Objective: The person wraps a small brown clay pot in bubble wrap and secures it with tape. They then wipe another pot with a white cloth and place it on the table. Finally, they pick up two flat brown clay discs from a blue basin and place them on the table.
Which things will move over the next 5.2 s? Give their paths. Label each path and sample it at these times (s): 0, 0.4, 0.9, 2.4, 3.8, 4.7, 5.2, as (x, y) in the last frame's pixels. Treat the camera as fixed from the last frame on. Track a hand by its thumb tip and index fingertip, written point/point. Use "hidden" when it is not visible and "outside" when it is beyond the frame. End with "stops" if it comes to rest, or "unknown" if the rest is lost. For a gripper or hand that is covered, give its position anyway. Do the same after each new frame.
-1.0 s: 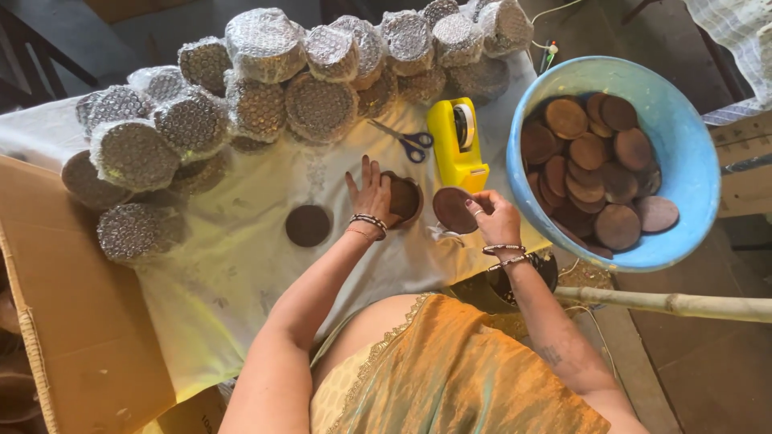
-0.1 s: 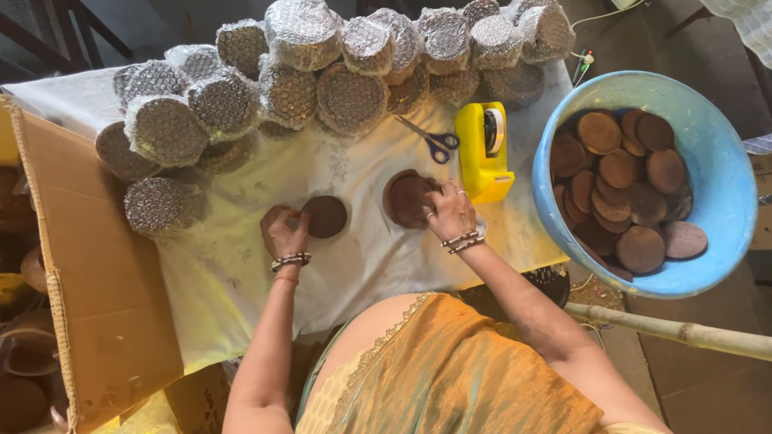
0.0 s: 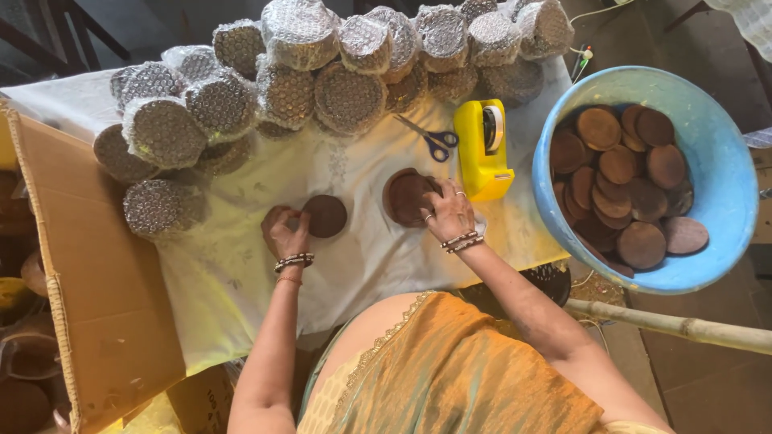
dark brown clay disc: (324, 216) (344, 211) (345, 206) (353, 207) (349, 206) (349, 213) (337, 210)
light brown clay disc: hidden hidden hidden (613, 158) (418, 195) stops
left hand: (307, 213)/(300, 214) (331, 199)/(327, 198) (338, 209)/(325, 193) (340, 215)/(330, 194) (322, 219)/(313, 200) (346, 224)/(331, 195) (326, 214)/(318, 194)
right hand: (426, 211)/(428, 197) (430, 209)/(434, 199) (583, 160)/(586, 159) (591, 169)/(604, 163) (449, 185)/(452, 178) (470, 208)/(470, 204) (598, 192)/(609, 180)

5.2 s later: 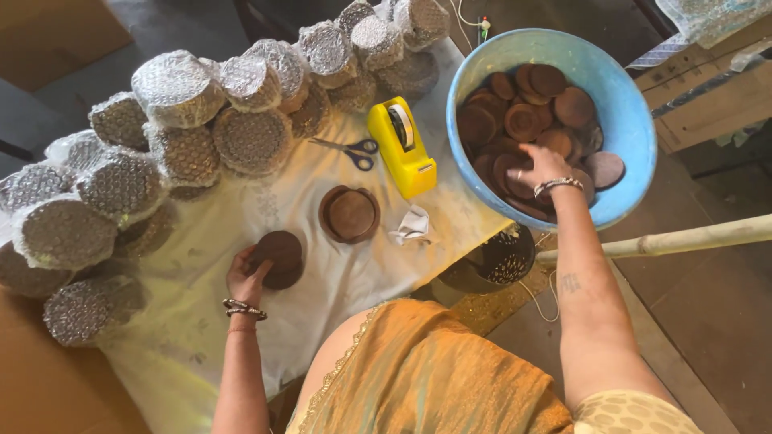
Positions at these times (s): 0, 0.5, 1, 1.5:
flat brown clay disc: (519, 177) (509, 169) (503, 161) (372, 207)
right hand: (515, 156)/(522, 142) (497, 192)/(506, 144) (494, 187)/(507, 144) (375, 228)/(373, 175)

